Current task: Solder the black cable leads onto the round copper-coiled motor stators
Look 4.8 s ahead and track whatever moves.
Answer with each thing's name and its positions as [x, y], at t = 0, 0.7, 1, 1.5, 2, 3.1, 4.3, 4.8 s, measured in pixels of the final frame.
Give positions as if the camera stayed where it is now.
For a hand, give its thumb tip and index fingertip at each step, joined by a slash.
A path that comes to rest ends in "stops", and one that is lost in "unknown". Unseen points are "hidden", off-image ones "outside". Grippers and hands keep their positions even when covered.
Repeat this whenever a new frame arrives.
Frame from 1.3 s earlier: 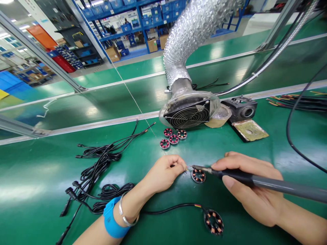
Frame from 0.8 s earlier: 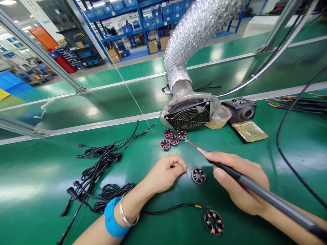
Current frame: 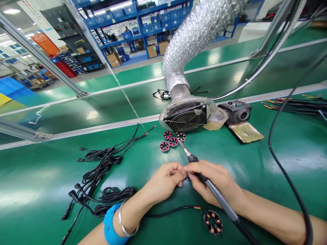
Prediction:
soldering iron: [214, 189] [215, 183] [228, 182] [251, 186] [251, 191] [215, 190] [215, 189] [219, 184]
right hand: [194, 175]/[185, 172] [197, 172]/[190, 163] [207, 170]/[195, 160] [225, 183]/[213, 181] [225, 186]/[212, 184] [197, 176]/[188, 172] [199, 180]/[189, 174] [202, 174]/[192, 168]

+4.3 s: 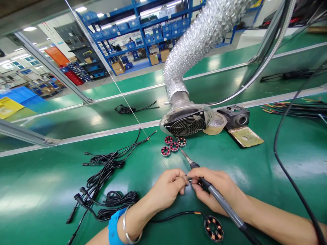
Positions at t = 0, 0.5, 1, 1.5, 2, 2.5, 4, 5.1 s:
soldering iron: [215, 193] [218, 188] [255, 192] [253, 194] [255, 196] [270, 189] [212, 185] [218, 190]
copper-coiled stator: [193, 180] [196, 178] [197, 177] [197, 177] [197, 177] [197, 177] [193, 178] [201, 189]
coiled black cable bundle: [117, 202] [118, 200] [119, 201] [119, 201] [119, 201] [119, 201] [116, 204] [120, 219]
solder wire: [128, 103] [128, 103] [128, 103] [128, 103] [128, 103] [128, 103] [128, 103] [107, 122]
left hand: [188, 179]/[187, 186] [188, 176]/[185, 187] [188, 176]/[186, 187] [189, 176]/[186, 187] [188, 176]/[186, 188] [189, 177]/[187, 187] [187, 182]/[190, 186] [136, 176]/[146, 169]
right hand: [199, 185]/[189, 178] [202, 178]/[192, 172] [228, 188]/[217, 186] [226, 189]/[216, 189] [230, 193]/[218, 188] [240, 181]/[226, 174] [198, 180]/[190, 177] [201, 187]/[197, 187]

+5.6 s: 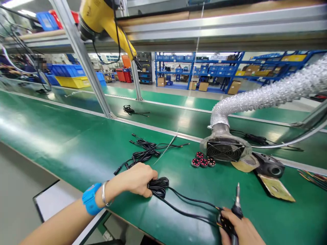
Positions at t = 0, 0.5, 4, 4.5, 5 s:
soldering iron: [227, 198] [212, 185] hidden hidden [304, 233]
copper-coiled stator: [213, 189] [204, 172] [175, 115] stops
copper-coiled stator: [216, 208] [205, 179] [173, 116] stops
coiled black cable bundle: [157, 186] [136, 147] [147, 110] stops
black cable bundle with leads: hidden hidden [197, 123] [154, 113] [159, 170]
solder wire: [184, 109] [184, 109] hidden hidden [230, 158]
left hand: [149, 193]/[151, 186] [133, 155]/[131, 152] [203, 109]/[201, 108] [158, 114]/[161, 120] [177, 186]/[186, 174]

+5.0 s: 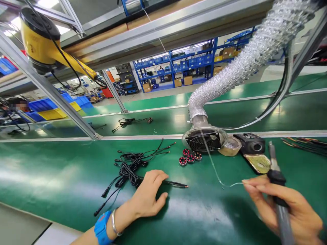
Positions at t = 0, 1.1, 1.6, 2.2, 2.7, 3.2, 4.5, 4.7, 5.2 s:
soldering iron: [281, 208] [238, 197] [221, 204] stops
black cable bundle with leads: [139, 182] [139, 178] [139, 175] [140, 174] [142, 173] stops
red-coiled stator: [191, 159] [191, 159] [205, 194] [206, 201] stops
red-coiled stator: [183, 161] [196, 173] stops
solder wire: [207, 150] [175, 123] stops
left hand: [164, 192]/[170, 177] [198, 168]/[202, 170] [197, 186]/[199, 197] [196, 186]/[197, 190] [200, 188]/[200, 193] [202, 189]/[200, 195] [200, 194]/[197, 200] [198, 183]/[196, 195] [201, 186]/[197, 194]
right hand: [246, 186]/[253, 188] [220, 185]/[219, 179] [211, 204]/[204, 186] [211, 206]/[201, 185] [217, 208]/[203, 181] [216, 208]/[202, 182] [214, 203]/[203, 181] [215, 206]/[203, 183] [216, 208]/[201, 185]

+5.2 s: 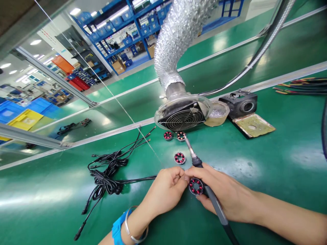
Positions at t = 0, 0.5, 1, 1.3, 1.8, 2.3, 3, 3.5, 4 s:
soldering iron: [211, 193] [216, 187] [217, 182] [215, 181] [227, 183] [222, 203] [217, 184] [216, 186] [213, 188]
black cable bundle with leads: [112, 186] [110, 187] [100, 196] [75, 230] [110, 212] [97, 229] [107, 217] stops
red-coiled stator: [196, 186] [204, 176] [207, 174] [206, 174] [202, 176] [200, 175] [198, 173] [199, 178] hidden
left hand: [188, 175]/[184, 185] [152, 178]/[151, 179] [95, 158]/[95, 164] outside [181, 185]/[179, 189] [196, 182]/[192, 200] [188, 170]/[188, 178] [190, 174]/[190, 180] [191, 170]/[187, 177]
right hand: [207, 194]/[186, 176] [211, 182]/[192, 167] [210, 182]/[195, 165] [210, 182]/[194, 165] [206, 177]/[200, 165] [203, 190]/[197, 190] [201, 180]/[195, 169] [200, 174]/[189, 170] [200, 174]/[189, 172]

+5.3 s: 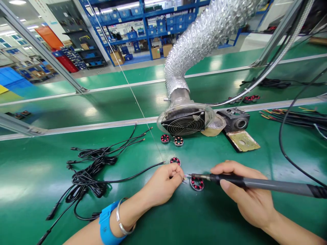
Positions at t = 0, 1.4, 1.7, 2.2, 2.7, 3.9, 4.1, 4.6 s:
soldering iron: [248, 183] [253, 211] [252, 211] [218, 196] [218, 200] [241, 196] [262, 200] [256, 202]
right hand: [221, 177]/[214, 175] [226, 202]/[214, 192] [226, 200]/[212, 191] [197, 181]/[188, 175] [199, 183]/[187, 181] [213, 179]/[201, 165] [232, 193]/[216, 186] [230, 196]/[219, 196]

